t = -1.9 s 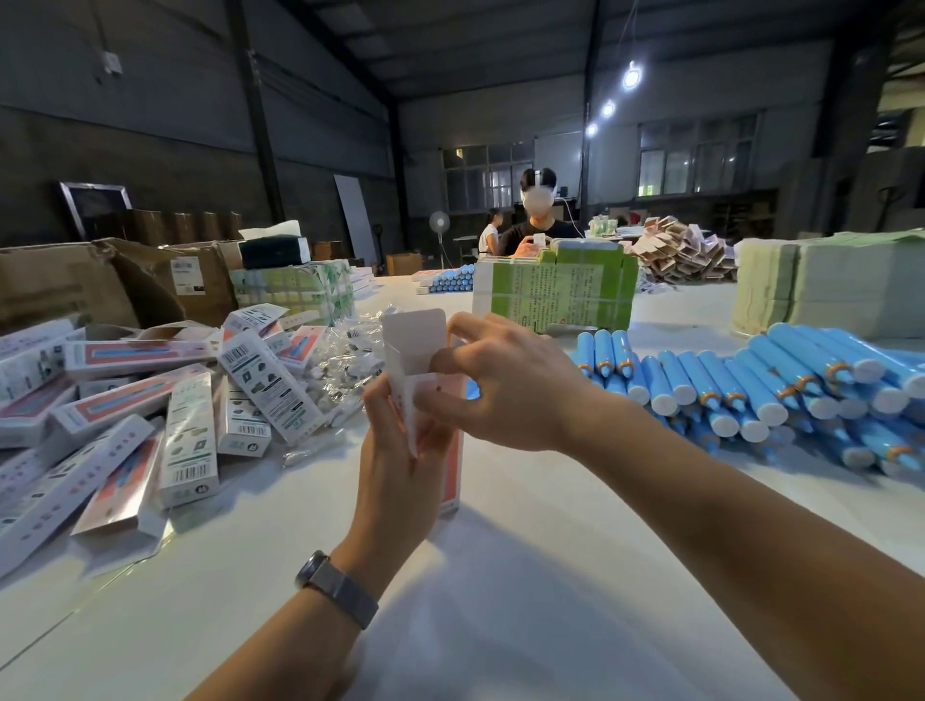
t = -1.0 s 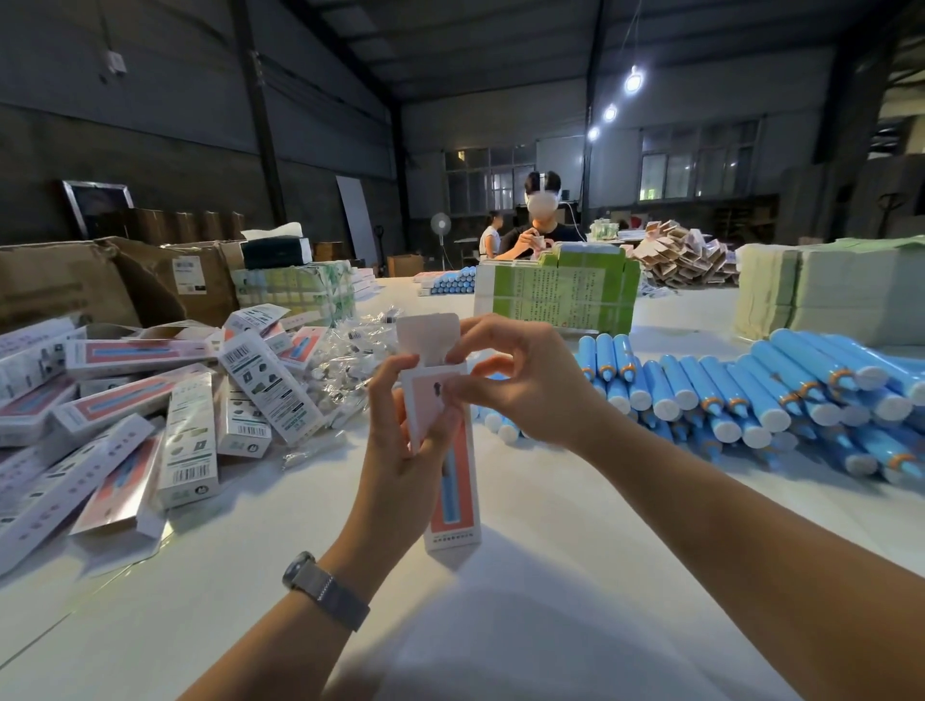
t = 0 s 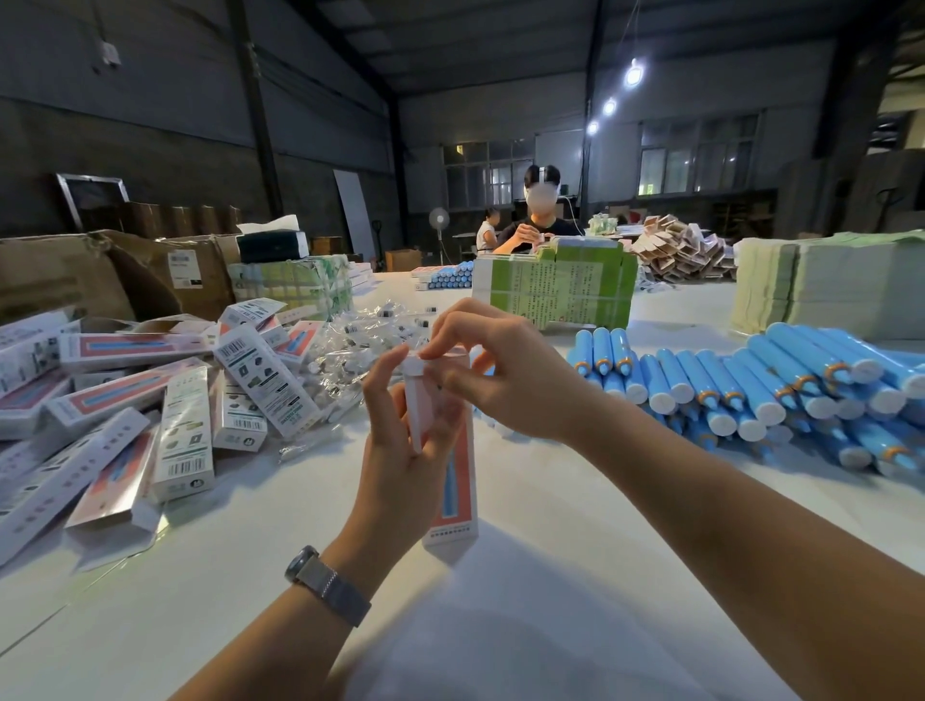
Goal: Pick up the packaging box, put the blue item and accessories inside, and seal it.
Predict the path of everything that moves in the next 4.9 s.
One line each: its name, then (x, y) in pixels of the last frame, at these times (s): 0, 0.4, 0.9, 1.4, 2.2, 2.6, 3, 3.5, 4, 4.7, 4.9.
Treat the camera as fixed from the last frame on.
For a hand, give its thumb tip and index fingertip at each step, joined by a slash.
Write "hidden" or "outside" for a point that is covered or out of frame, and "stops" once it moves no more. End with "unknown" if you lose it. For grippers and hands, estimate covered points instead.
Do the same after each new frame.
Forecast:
white and pink toothbrush box: (445, 452) (448, 448) (442, 447) (446, 448) hidden hidden outside hidden hidden hidden hidden
white and pink toothbrush box: (184, 431) (184, 431) (184, 431) (184, 431) (184, 431) (184, 431) (184, 431) (184, 431) (185, 414) (386, 315) (465, 359)
right hand: (427, 362)/(420, 359) (439, 342)/(426, 338) (443, 353)/(427, 340) (439, 371)/(437, 360) unknown

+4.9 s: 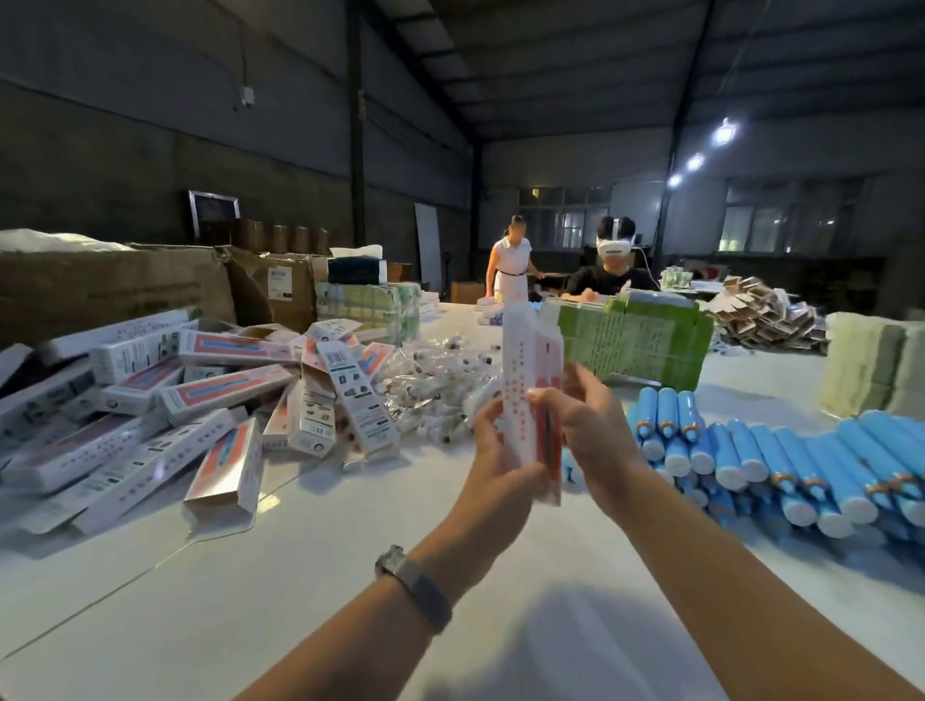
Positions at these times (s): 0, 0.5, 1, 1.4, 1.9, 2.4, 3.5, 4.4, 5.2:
white and pink toothbrush box: (533, 405) (525, 446) (519, 448) (511, 437) (497, 434) (510, 436) (492, 430) (513, 434) (413, 401)
blue electric toothbrush handle: (687, 412) (685, 414) (684, 416) (646, 341) (586, 329) (584, 328) (579, 328) (532, 379) (490, 377)
left hand: (550, 482)/(526, 398) (530, 473)/(531, 431) (523, 475)/(520, 433) (503, 461)/(494, 439) (489, 460)/(482, 433) (506, 457)/(498, 437) (487, 473)/(484, 406) (514, 455)/(502, 418) (433, 421)/(404, 401)
right hand: (533, 390)/(543, 362) (630, 409)/(637, 380) (672, 434)/(675, 418) (664, 287)/(662, 316) (627, 268)/(620, 299) (598, 268)/(603, 281) (619, 281)/(620, 303) (525, 350)/(547, 318) (480, 423)/(468, 383)

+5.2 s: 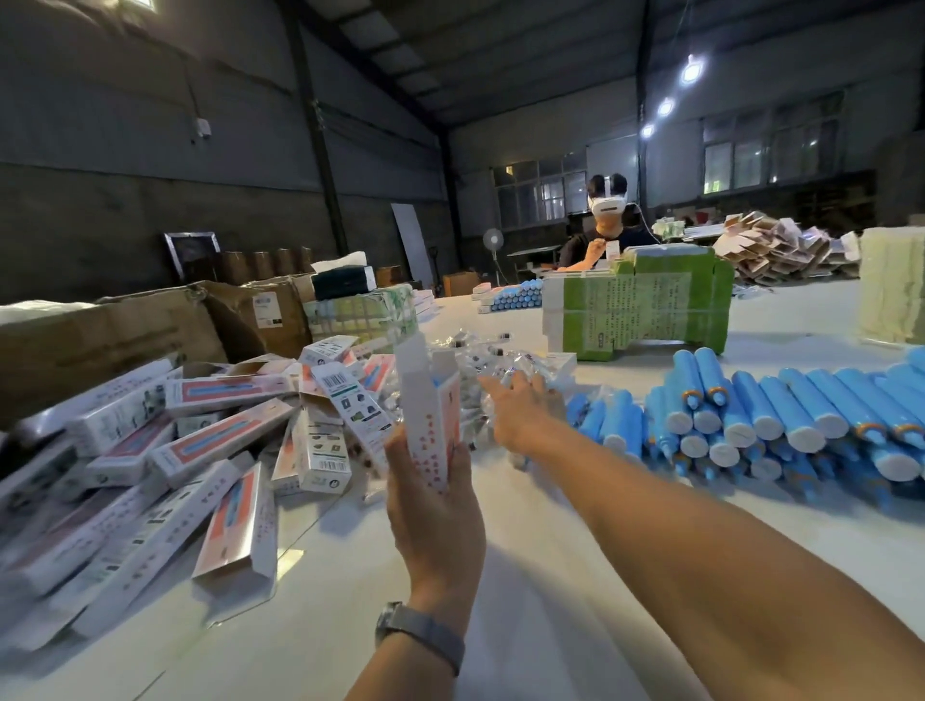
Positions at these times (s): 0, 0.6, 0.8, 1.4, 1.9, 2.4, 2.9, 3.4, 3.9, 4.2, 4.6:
white and pink toothbrush box: (431, 426) (476, 433) (489, 439) (518, 444) (515, 449) (541, 503) (555, 505) (555, 502) (562, 503) stops
blue electric toothbrush handle: (514, 377) (480, 380) (473, 384) hidden hidden hidden hidden hidden hidden hidden hidden
brush head in clear wrapper: (499, 387) (542, 300) (591, 286) (538, 370) hidden hidden hidden hidden hidden hidden hidden
left hand: (456, 437)/(420, 422) (503, 445)/(465, 430) (519, 437)/(483, 424) (555, 466)/(510, 421) (544, 464)/(505, 423) (508, 430)/(514, 411) (523, 429)/(534, 388) (525, 429)/(507, 389) (534, 435)/(534, 396) (543, 437)/(533, 376) (541, 440)/(542, 393)
right hand: (507, 423)/(486, 382) (522, 304)/(518, 297) (576, 261)/(625, 225) (528, 333)/(550, 316) (523, 404)/(533, 401) (536, 422)/(544, 364) (551, 421)/(546, 399) (543, 421)/(537, 381) (543, 404)/(529, 387) (552, 386)/(544, 377) (565, 388)/(547, 388)

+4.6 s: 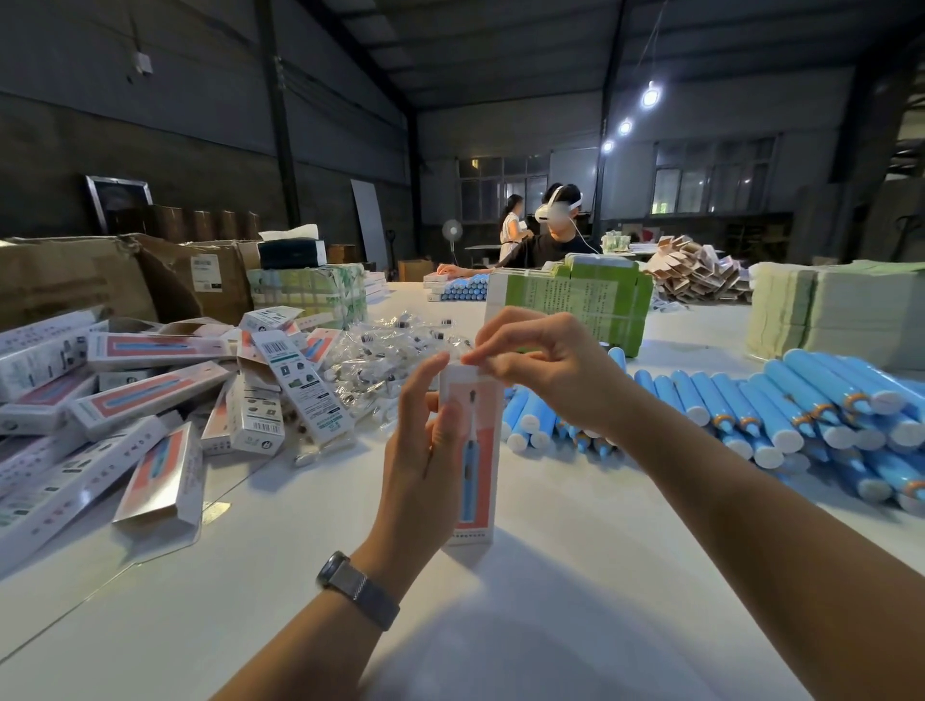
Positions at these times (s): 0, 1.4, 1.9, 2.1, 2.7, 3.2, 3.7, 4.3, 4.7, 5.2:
white and pink toothbrush box: (160, 476) (160, 476) (160, 476) (160, 476) (160, 476) (160, 476) (133, 490) (210, 473) (370, 455) (380, 448)

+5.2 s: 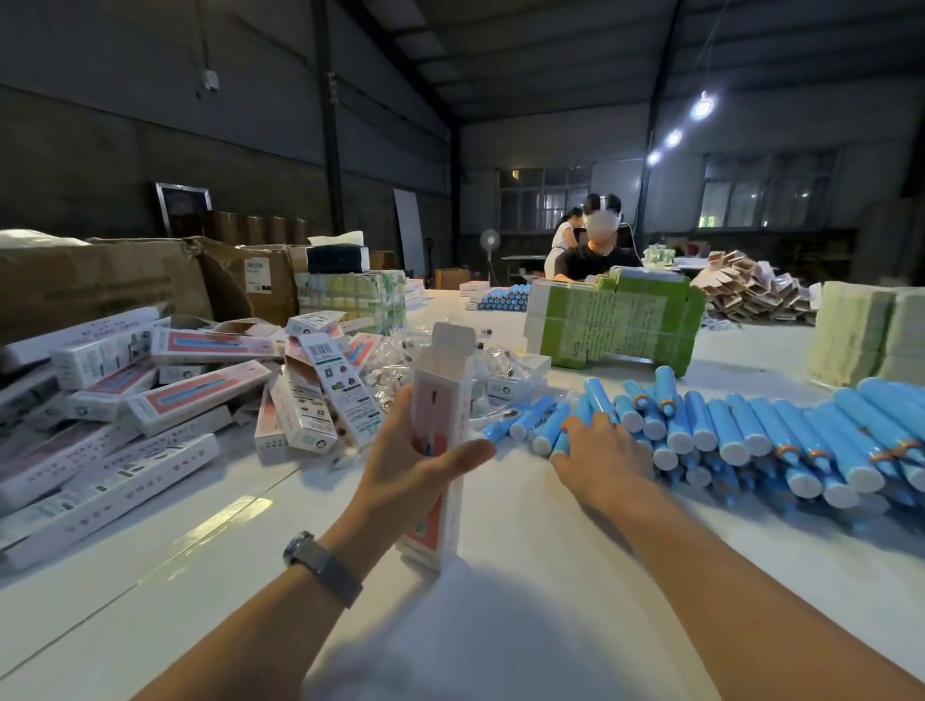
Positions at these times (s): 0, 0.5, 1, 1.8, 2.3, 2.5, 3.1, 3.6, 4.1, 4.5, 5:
white and pink toothbrush box: (435, 463) (446, 465) (458, 466) (442, 449) (446, 449) (445, 450) (416, 410) (407, 412) (405, 439) (432, 434) (437, 454)
blue electric toothbrush handle: (578, 419) (558, 417) (560, 417) (533, 254) (474, 304) (483, 310) hidden hidden hidden hidden hidden
brush head in clear wrapper: hidden hidden hidden hidden hidden hidden (455, 460) (462, 457) (445, 319) (454, 357) hidden
left hand: (499, 451)/(456, 391) (476, 427)/(449, 394) (481, 430)/(461, 403) (479, 416)/(417, 392) (480, 416)/(424, 390) (483, 420)/(427, 390) (448, 403)/(399, 385) (442, 409)/(387, 376) (425, 394)/(373, 385) (471, 419)/(416, 393) (474, 417)/(418, 382)
right hand: (559, 446)/(568, 430) (563, 441)/(574, 425) (552, 430)/(566, 434) (506, 275)/(496, 276) (444, 349)/(453, 329) (445, 359)/(482, 263) (481, 345)/(474, 322) (462, 477)/(469, 484) (486, 310)/(466, 307) (458, 326)/(468, 302) (439, 367)/(452, 374)

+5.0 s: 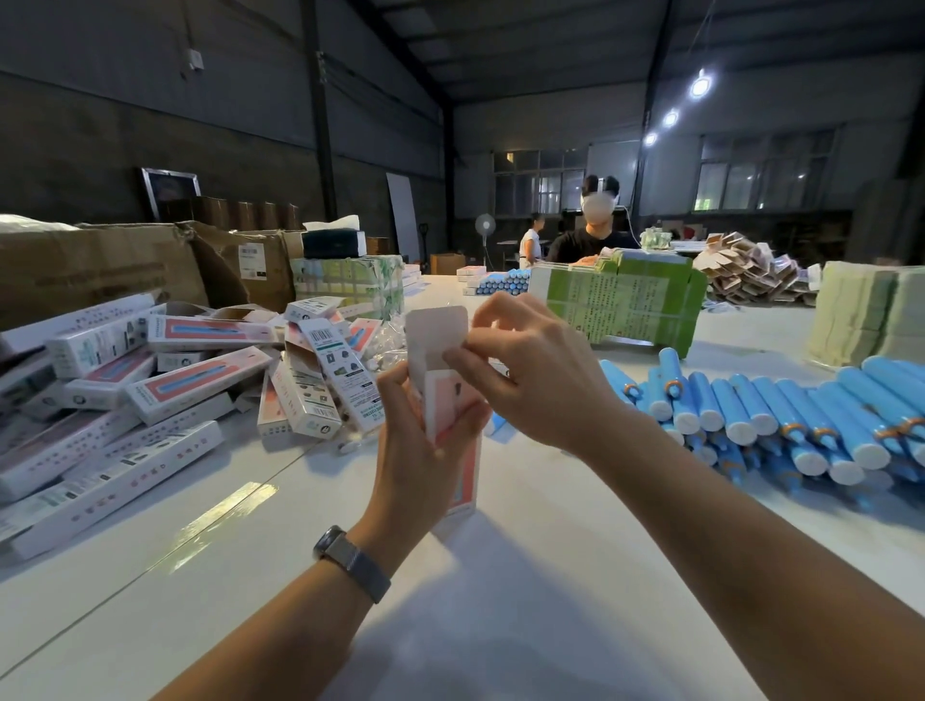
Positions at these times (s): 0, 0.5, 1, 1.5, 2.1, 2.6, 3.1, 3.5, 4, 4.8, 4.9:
white and pink toothbrush box: (454, 434) (453, 447) (458, 450) (461, 451) (468, 451) (468, 451) (464, 453) (466, 450) (549, 456) hidden hidden
left hand: (483, 398)/(427, 362) (478, 398)/(427, 350) (478, 394)/(436, 360) (465, 389)/(432, 355) (476, 391)/(455, 351) (474, 391)/(454, 338) (472, 389)/(451, 358) (469, 389)/(451, 364) (525, 447)/(501, 357) unknown
right hand: (448, 347)/(461, 355) (452, 367)/(447, 356) (459, 375)/(457, 354) (461, 376)/(458, 348) (469, 359)/(467, 354) (462, 348)/(466, 350) (464, 362)/(457, 353) (470, 368)/(455, 355) (525, 427)/(543, 331) unknown

